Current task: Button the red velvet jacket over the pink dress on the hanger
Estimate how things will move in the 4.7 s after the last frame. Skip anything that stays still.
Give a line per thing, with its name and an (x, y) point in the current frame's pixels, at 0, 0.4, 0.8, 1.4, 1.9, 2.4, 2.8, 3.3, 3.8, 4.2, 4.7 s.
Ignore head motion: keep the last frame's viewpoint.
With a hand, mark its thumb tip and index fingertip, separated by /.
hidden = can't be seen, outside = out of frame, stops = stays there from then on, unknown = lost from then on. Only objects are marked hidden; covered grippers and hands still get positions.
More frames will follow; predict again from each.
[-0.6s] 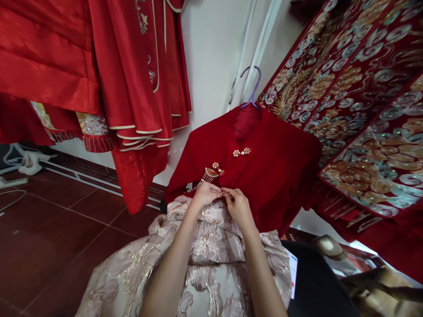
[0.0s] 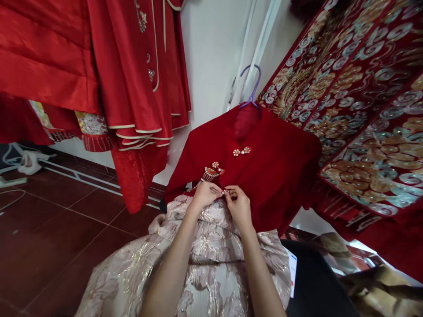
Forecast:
left hand: (222, 195)/(223, 193) (217, 192)/(216, 185) (210, 177)/(211, 176) (223, 196)/(220, 193) (224, 197)/(220, 194) (228, 198)/(225, 196) (219, 170)/(222, 171) (217, 169)/(220, 167) (232, 154)/(235, 153) (248, 156)/(247, 154) (251, 151)/(247, 152)
right hand: (229, 192)/(226, 189) (229, 195)/(227, 192) (257, 185)/(255, 181) (232, 196)/(230, 195) (228, 197)/(229, 198) (228, 197)/(230, 198) (233, 201)/(236, 203) (235, 207)/(238, 208) (252, 203)/(260, 208) (272, 205)/(283, 211) (250, 207)/(262, 212)

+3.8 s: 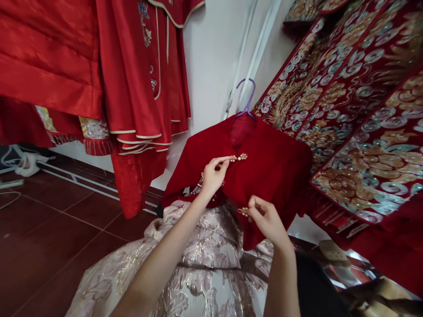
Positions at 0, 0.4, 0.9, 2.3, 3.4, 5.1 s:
red velvet jacket: (249, 173) (253, 173) (256, 171) (245, 139) (189, 185) (189, 185)
pink brocade dress: (205, 264) (205, 264) (205, 264) (205, 264) (222, 253) (222, 262)
purple hanger: (246, 111) (246, 111) (246, 111) (246, 111) (245, 118) (238, 121)
left hand: (228, 161)/(232, 160) (244, 163)/(242, 161) (246, 158)/(243, 159) (206, 137)/(208, 141) (208, 134)/(197, 137) (209, 139)/(212, 140)
right hand: (247, 209)/(255, 215) (267, 211)/(276, 217) (245, 213)/(256, 218) (297, 140)/(304, 147) (294, 147)/(298, 149) (341, 191)/(330, 185)

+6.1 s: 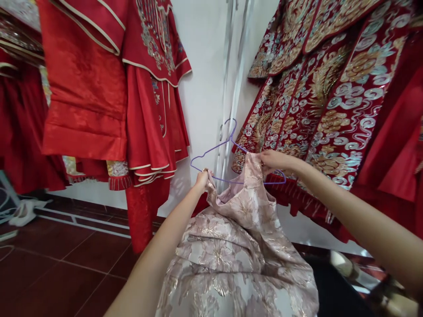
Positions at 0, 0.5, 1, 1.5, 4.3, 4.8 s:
pink brocade dress: (235, 248) (231, 248) (230, 239) (232, 240) (236, 237) (236, 237)
right hand: (253, 156)/(255, 162) (256, 162)/(258, 164) (262, 157)/(265, 162) (268, 153)/(272, 157) unknown

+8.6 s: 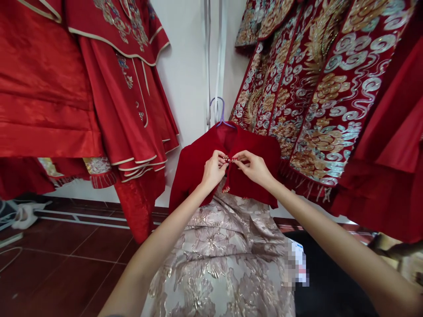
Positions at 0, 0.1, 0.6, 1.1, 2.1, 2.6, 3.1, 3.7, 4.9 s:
left hand: (227, 165)/(227, 157) (227, 164)/(227, 158) (231, 164)/(228, 161) (229, 162)/(228, 161) (226, 165)/(226, 163) (260, 191)/(265, 187) (262, 247)/(263, 245) (208, 180)/(204, 174) (207, 179)/(207, 173)
right hand: (236, 162)/(234, 159) (236, 161)/(233, 159) (236, 160)/(231, 157) (232, 161)/(232, 157) (237, 188)/(235, 173) (230, 189)/(225, 184) (243, 187)/(241, 182) (229, 196)/(223, 190) (214, 177)/(211, 174)

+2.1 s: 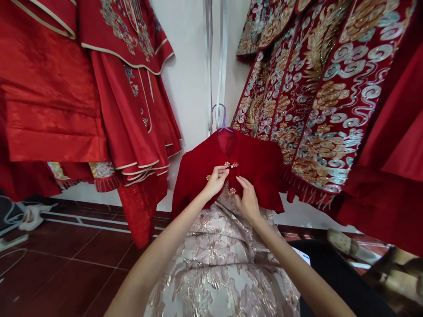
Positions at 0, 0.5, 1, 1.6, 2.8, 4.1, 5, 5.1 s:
red velvet jacket: (235, 170) (236, 173) (238, 173) (233, 177) (229, 175) (231, 178) stops
left hand: (227, 171)/(227, 168) (262, 198)/(267, 193) (264, 257)/(265, 254) (209, 185)/(206, 179) (208, 185)/(208, 179) (210, 185)/(211, 181) (212, 200)/(206, 187) (207, 199)/(196, 187)
right hand: (238, 194)/(236, 179) (230, 196)/(226, 190) (244, 194)/(241, 188) (230, 203)/(223, 196) (216, 183)/(212, 179) (215, 182)/(211, 179) (226, 201)/(222, 199) (226, 203)/(222, 202)

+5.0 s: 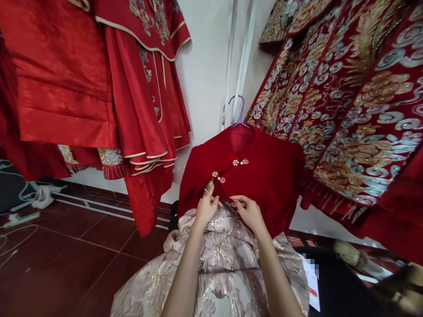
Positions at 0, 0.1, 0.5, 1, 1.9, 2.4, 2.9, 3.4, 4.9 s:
left hand: (220, 198)/(214, 184) (214, 197)/(204, 183) (210, 199)/(197, 185) (214, 199)/(203, 185) (212, 201)/(213, 193) (213, 196)/(212, 192) (214, 197)/(213, 193) (214, 197)/(214, 193) (200, 193)/(202, 190)
right hand: (235, 200)/(231, 198) (235, 203)/(231, 201) (241, 204)/(238, 202) (235, 206)/(234, 205) (223, 199)/(224, 198) (219, 197)/(218, 195) (218, 195)/(217, 194) (218, 195)/(217, 194) (244, 203)/(242, 197)

